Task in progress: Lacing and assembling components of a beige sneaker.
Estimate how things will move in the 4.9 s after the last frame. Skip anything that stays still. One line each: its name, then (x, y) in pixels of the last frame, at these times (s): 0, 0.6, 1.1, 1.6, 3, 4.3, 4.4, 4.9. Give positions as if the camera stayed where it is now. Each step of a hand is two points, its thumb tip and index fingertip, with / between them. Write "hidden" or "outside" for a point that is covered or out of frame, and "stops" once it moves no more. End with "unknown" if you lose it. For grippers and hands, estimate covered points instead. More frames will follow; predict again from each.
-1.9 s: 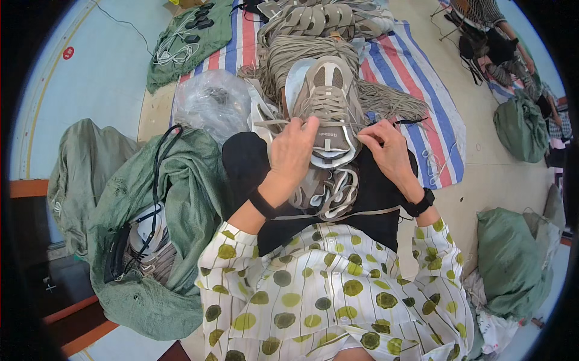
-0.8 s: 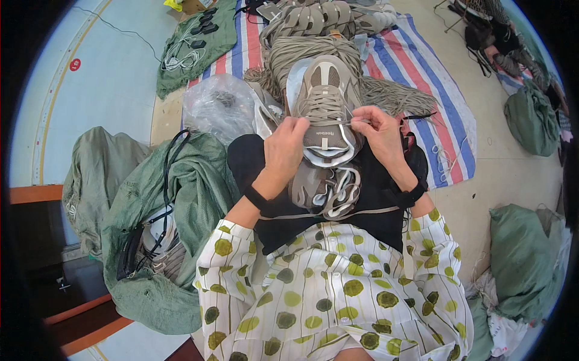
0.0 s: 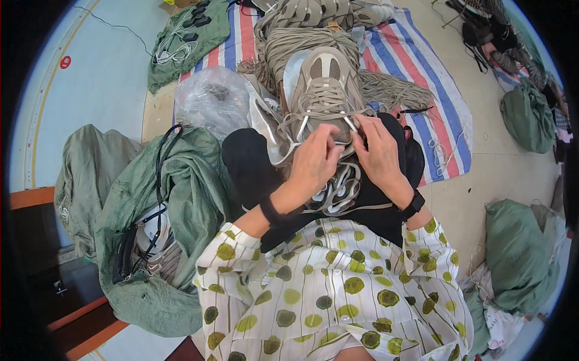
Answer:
laced beige sneaker upper with white lining: (326, 99) (327, 104) (327, 104) (327, 105) (327, 105) (328, 103) (310, 99) (296, 109)
stack of white-lined sneaker uppers: (264, 122) (264, 122) (264, 122) (264, 122) (264, 122) (246, 131) (250, 129) (249, 138)
flat beige shoelace: (326, 110) (325, 115) (325, 111) (326, 109) (328, 110) (325, 96) hidden hidden
left hand: (337, 147)/(336, 135) (345, 184)/(342, 182) (349, 182)/(347, 181) (304, 159)/(301, 158) (305, 124)/(313, 117) (296, 175)/(296, 172) (320, 175)/(320, 168) (307, 189)/(310, 176)
right hand: (356, 136)/(359, 118) (382, 123)/(380, 121) (363, 101)/(366, 98) (365, 115)/(367, 110) (353, 121)/(350, 119) (350, 121)/(348, 111) (313, 98)/(322, 91) (321, 142)/(326, 114)

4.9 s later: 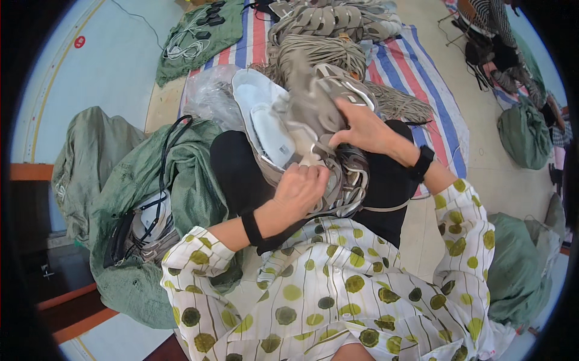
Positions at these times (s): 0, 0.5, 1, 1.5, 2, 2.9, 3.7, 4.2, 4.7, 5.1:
laced beige sneaker upper with white lining: (308, 106) (281, 98) (263, 106) (264, 105) (271, 98) (282, 97) (275, 102) stops
beige sneaker upper with white tongue stripe: (348, 90) (350, 92) (340, 99) (336, 105) (339, 103) (339, 106) (334, 111) (336, 112) (329, 112) (334, 108)
stack of white-lined sneaker uppers: (265, 125) (277, 143) (246, 126) (246, 137) (248, 125) (251, 104) (251, 104) (251, 104) hidden hidden
long flat beige shoelace: hidden hidden hidden hidden hidden hidden hidden (354, 57) (342, 56) (374, 72)
left hand: (311, 184)/(315, 172) (342, 174)/(357, 157) (296, 138)/(295, 129) (282, 144)/(281, 137) (317, 124)/(320, 104) (314, 144)/(316, 118) (306, 153)/(298, 120) (310, 158)/(302, 120) (299, 161)/(294, 122) (301, 151)/(300, 114)
right hand: (329, 139)/(334, 114) (291, 141)/(289, 134) (350, 120)/(355, 102) (357, 137)/(364, 133) (363, 123)/(368, 129) (369, 135)/(371, 126) (372, 115)/(367, 115) (358, 58)/(359, 56) (347, 58)/(348, 58) (382, 80)/(380, 82)

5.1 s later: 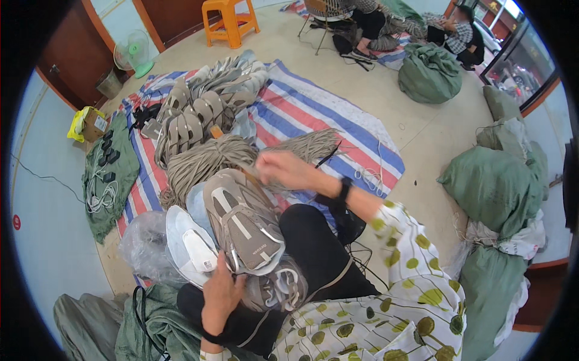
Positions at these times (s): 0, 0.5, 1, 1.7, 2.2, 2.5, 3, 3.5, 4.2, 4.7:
long flat beige shoelace: (254, 167) (402, 241) (295, 288) (296, 277) (279, 312) (284, 315) (310, 298) (311, 298) (291, 310) (288, 310)
left hand: (240, 275)/(219, 246) (319, 263)/(326, 257) unknown
right hand: (265, 170)/(266, 172) (473, 218)/(471, 215) (450, 178)/(438, 179) (414, 158)/(410, 149) (349, 185)/(345, 182) (260, 206)/(263, 204) (245, 230)/(244, 224) (252, 242)/(242, 235) (251, 203)/(252, 199) (244, 200)/(248, 200)

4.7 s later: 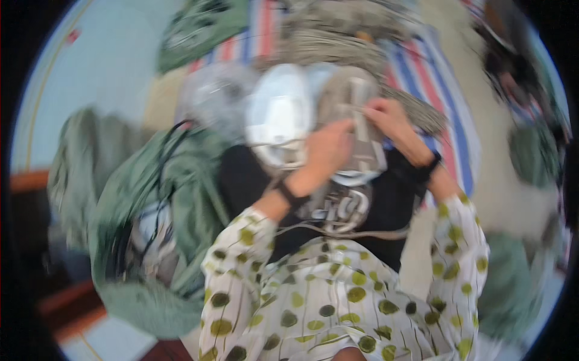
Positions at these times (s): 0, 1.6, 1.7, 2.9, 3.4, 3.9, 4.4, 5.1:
beige sneaker upper with white tongue stripe: (353, 122) (377, 130) (372, 130) (364, 127) stops
long flat beige shoelace: (330, 233) (367, 231) (361, 233) (345, 235) stops
left hand: (355, 137)/(359, 126) (380, 118)/(363, 98) (379, 119)/(364, 98) (361, 120)/(362, 107) (360, 120)/(360, 103) (354, 113)/(342, 86) (346, 119)/(349, 110) (338, 110)/(335, 105)
right hand: (372, 112)/(373, 115) (394, 117)/(392, 116) (395, 119)/(393, 116) (375, 119)/(375, 118) (373, 121)/(372, 115) (378, 120)/(377, 112) (364, 120)/(362, 114) (377, 117)/(374, 109)

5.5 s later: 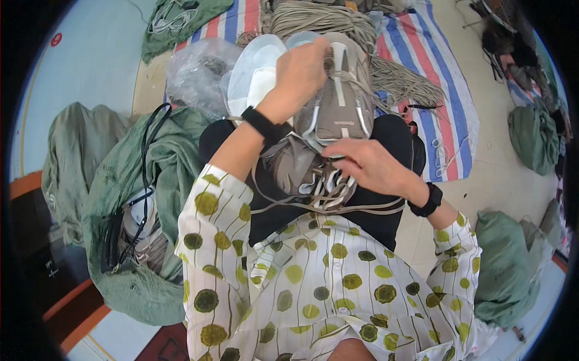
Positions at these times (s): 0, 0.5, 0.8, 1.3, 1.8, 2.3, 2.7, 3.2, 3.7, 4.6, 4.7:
long flat beige shoelace: (317, 209) (271, 118) (287, 102) (304, 67) (309, 73) (312, 77) (350, 77) (378, 141) (330, 77) (326, 83) (324, 81)
left hand: (323, 57)/(323, 53) (192, 40)/(199, 32) (202, 64)/(204, 68) (205, 49)/(209, 52) (182, 53)/(186, 55) (125, 106)/(126, 105) (90, 110)/(92, 104) (45, 242)/(43, 235) (94, 150)/(97, 141) (352, 115)/(355, 125) (351, 117)/(354, 126)
right hand: (341, 166)/(331, 154) (285, 198)/(281, 183) (271, 192)/(273, 190) (378, 92)/(383, 97) (352, 83)/(361, 79) (512, 138)/(511, 122) (533, 236)/(539, 229) (522, 239)/(527, 229) (477, 127)/(473, 119) (351, 87)/(348, 80) (352, 86)/(350, 78)

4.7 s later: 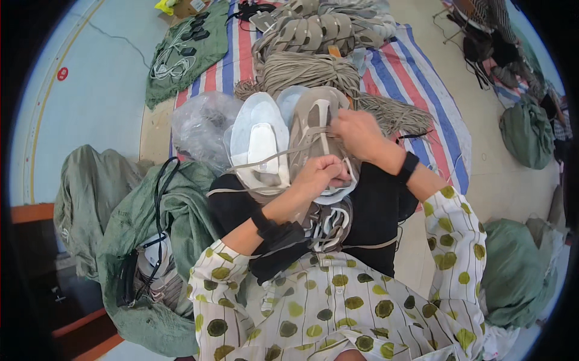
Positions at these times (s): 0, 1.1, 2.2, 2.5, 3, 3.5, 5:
beige sneaker upper with white tongue stripe: (323, 143) (318, 142) (326, 129) (327, 130) (332, 132) (325, 134) (324, 132)
left hand: (339, 166)/(342, 174) (304, 134)/(302, 134) (302, 142)/(302, 130) (304, 144)/(306, 131) (304, 146)/(306, 133) (330, 167)/(333, 160) (336, 153)/(332, 149)
right hand: (339, 134)/(336, 127) (317, 121)/(321, 122) (328, 164)/(323, 148) (322, 150)/(321, 143) (321, 152)/(332, 151) (346, 165)/(349, 156) (349, 154)/(345, 150)

